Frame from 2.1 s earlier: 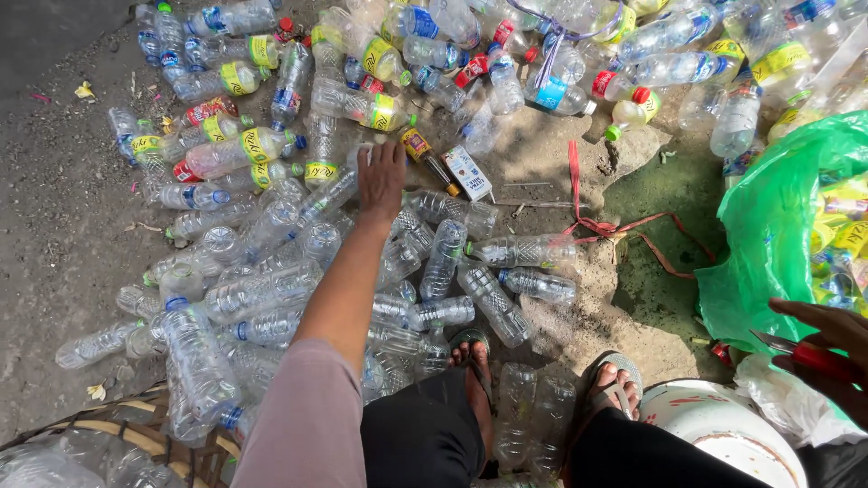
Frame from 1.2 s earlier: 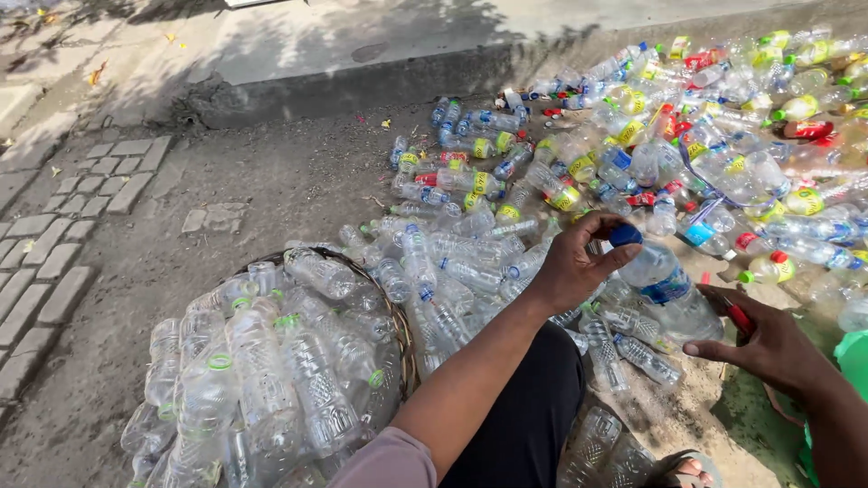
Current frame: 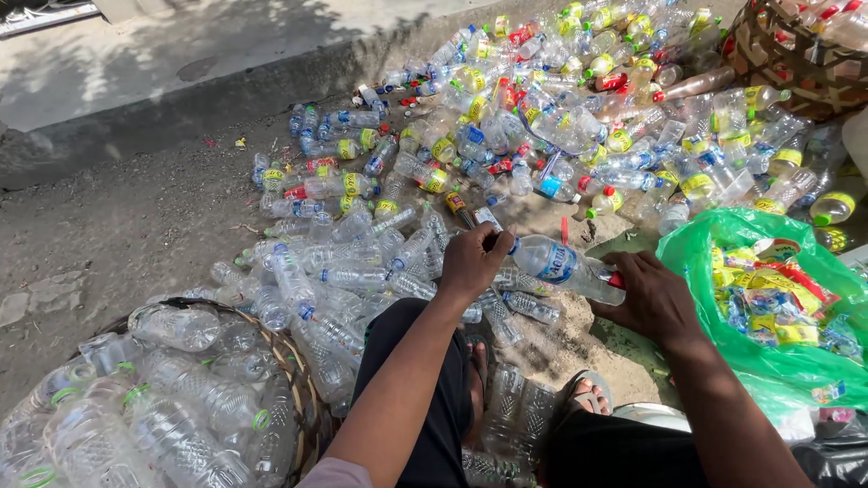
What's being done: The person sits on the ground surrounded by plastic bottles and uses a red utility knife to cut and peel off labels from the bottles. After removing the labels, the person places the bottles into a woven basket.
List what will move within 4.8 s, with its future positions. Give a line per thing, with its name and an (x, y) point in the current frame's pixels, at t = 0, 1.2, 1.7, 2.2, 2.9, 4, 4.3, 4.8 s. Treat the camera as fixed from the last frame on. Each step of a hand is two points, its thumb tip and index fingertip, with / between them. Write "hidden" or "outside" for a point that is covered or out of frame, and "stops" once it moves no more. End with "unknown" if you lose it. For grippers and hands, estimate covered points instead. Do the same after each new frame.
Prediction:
red utility knife: (614, 279) (575, 346) (545, 350) (525, 349) (558, 313) (596, 272) (581, 278) (575, 263)
clear Aqua water bottle: (567, 267) (543, 352) (530, 355) (500, 351) (537, 322) (544, 225) (525, 227) (533, 238)
blue bottle cap: (509, 244) (461, 224) (463, 224) (473, 223) (472, 221) hidden hidden hidden
blue Aqua label: (556, 263) (528, 349) (515, 354) (481, 349) (511, 319) (539, 209) (516, 209) (534, 213)
left hand: (508, 227)/(494, 255) (474, 227)/(464, 227) (475, 228)/(463, 225) (482, 232)/(472, 217) (479, 232)/(470, 211) (541, 248)/(531, 245) (543, 246)/(529, 234) (530, 257)/(532, 229)
right hand: (594, 307)/(612, 265) (584, 367)/(582, 339) (557, 372)/(557, 340) (532, 370)/(533, 335) (559, 337)/(568, 304) (544, 286)/(573, 262) (541, 286)/(572, 258) (569, 267)/(579, 253)

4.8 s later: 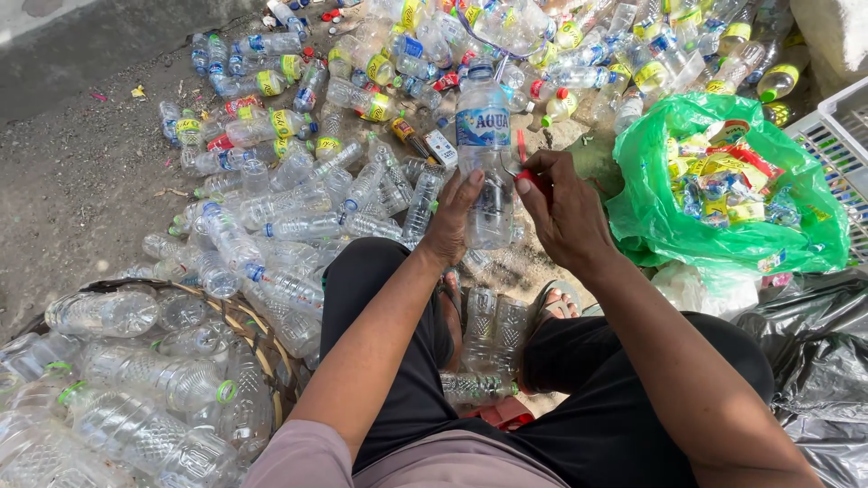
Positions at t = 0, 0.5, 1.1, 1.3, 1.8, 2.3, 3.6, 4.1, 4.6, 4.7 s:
left hand: (482, 177)/(483, 146) (493, 180)/(492, 150) (497, 185)/(500, 160) (498, 187)/(500, 159) (496, 186)/(498, 163) (495, 183)/(498, 156) (502, 192)/(502, 158) stops

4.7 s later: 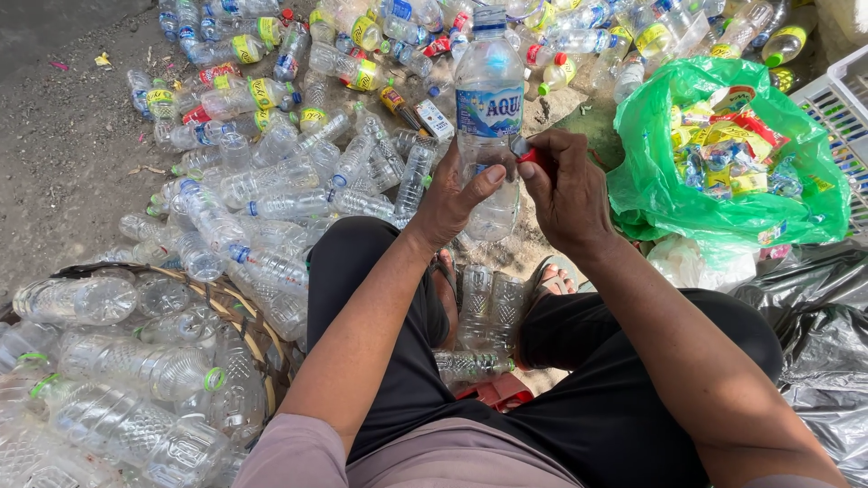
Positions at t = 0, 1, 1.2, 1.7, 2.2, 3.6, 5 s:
red utility knife: (532, 156) (711, 111) (612, 154) (575, 179) (620, 130) (749, 93) (652, 121)
clear Aqua water bottle: (488, 129) (520, 172) (522, 167) (520, 161) (520, 163) (468, 129) (488, 127)
blue Aqua label: (488, 111) (530, 146) (530, 139) (528, 133) (531, 134) (595, 97) hidden
left hand: (501, 173)/(500, 135) (512, 208)/(527, 186) (516, 200)/(530, 171) (522, 199)/(528, 159) (517, 196)/(528, 164) (459, 146)/(483, 143) (467, 155)/(495, 152)
right hand: (524, 165)/(541, 143) (641, 128)/(694, 72) (542, 168)/(577, 126) (552, 145)/(557, 146) (603, 111)/(608, 117) (722, 79)/(718, 80) (588, 170)/(590, 131)

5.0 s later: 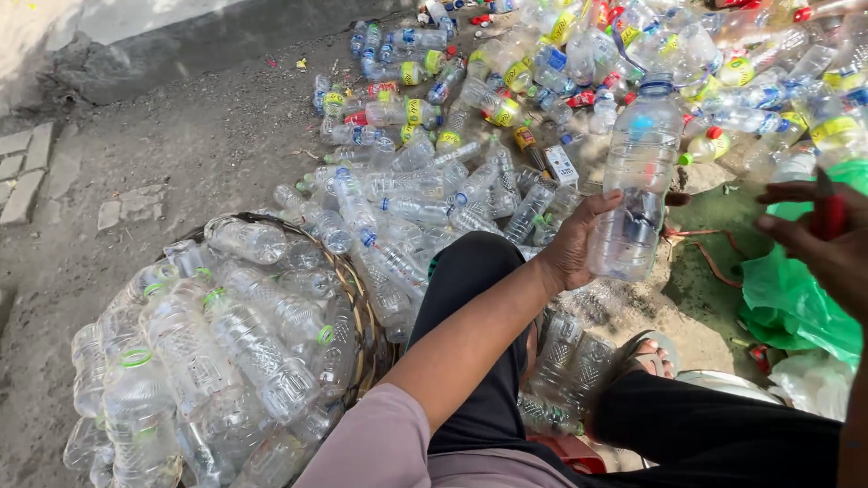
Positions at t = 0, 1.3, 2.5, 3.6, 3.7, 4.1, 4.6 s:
red utility knife: (827, 210) outside hidden hidden hidden (833, 301) (850, 347)
clear Aqua water bottle: (637, 179) (668, 213) (358, 189) hidden hidden hidden hidden
left hand: (608, 199)/(637, 203) (670, 257)/(644, 238) (376, 206)/(332, 174) (390, 376)/(379, 324) (394, 385)/(379, 327) (410, 345)/(400, 307) (481, 217)/(471, 182)
right hand: (735, 243)/(748, 206) outside unknown

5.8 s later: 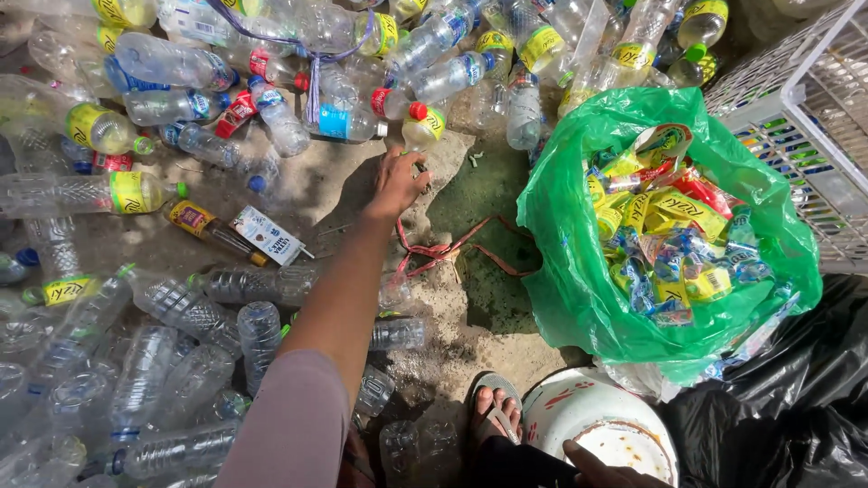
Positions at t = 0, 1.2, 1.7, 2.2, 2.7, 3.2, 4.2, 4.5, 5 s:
red utility knife: hidden outside outside outside outside (822, 447) outside outside outside
clear Rizki oil bottle: (423, 129) (408, 439) (354, 327) (421, 361) (413, 367) (374, 448) (347, 326) (318, 330) (296, 358)
green bottle cap: hidden outside (140, 307) (455, 389) hidden hidden hidden hidden hidden
yellow Rizki label: (429, 122) (401, 443) (339, 321) (418, 367) (405, 377) (384, 442) (314, 277) (272, 282) (246, 309)
left hand: (428, 176)/(422, 160) outside outside outside/(353, 464) outside outside outside/(266, 472) outside/(205, 432) outside
right hand: (579, 441)/(579, 468) outside outside outside outside (753, 470)/(758, 432) outside outside outside

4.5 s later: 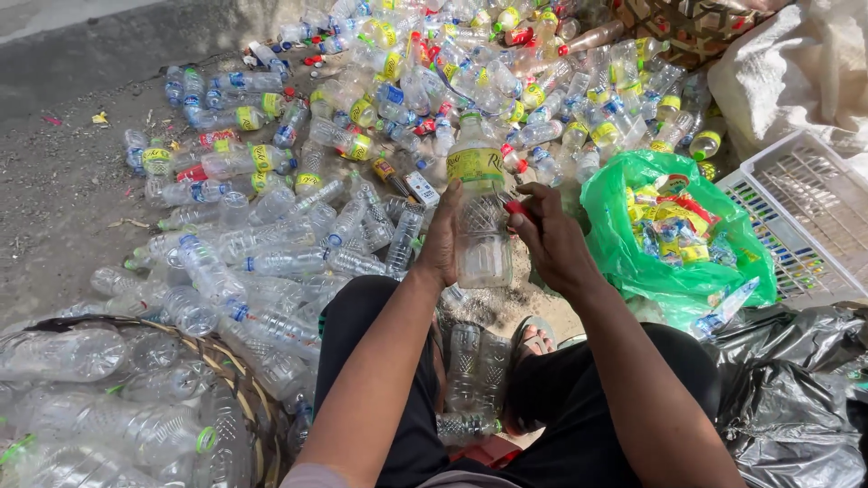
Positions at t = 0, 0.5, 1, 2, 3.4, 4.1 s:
red utility knife: (514, 206) (518, 212) (532, 199) (586, 196) (718, 183) (741, 179)
clear Rizki oil bottle: (479, 201) (474, 204) (485, 202) (500, 222) (508, 230) (494, 204)
yellow Rizki label: (476, 167) (472, 168) (486, 165) (514, 189) (615, 172) (636, 205)
left hand: (467, 178)/(475, 169) (486, 205)/(479, 180) (496, 209)/(493, 182) (499, 233)/(512, 200) (508, 246)/(532, 212) (515, 221)/(499, 187)
right hand: (517, 215)/(521, 190) (517, 218)/(528, 201) (523, 209)/(540, 186) (529, 211)/(553, 181) (704, 158)/(699, 155) (703, 187)/(713, 189)

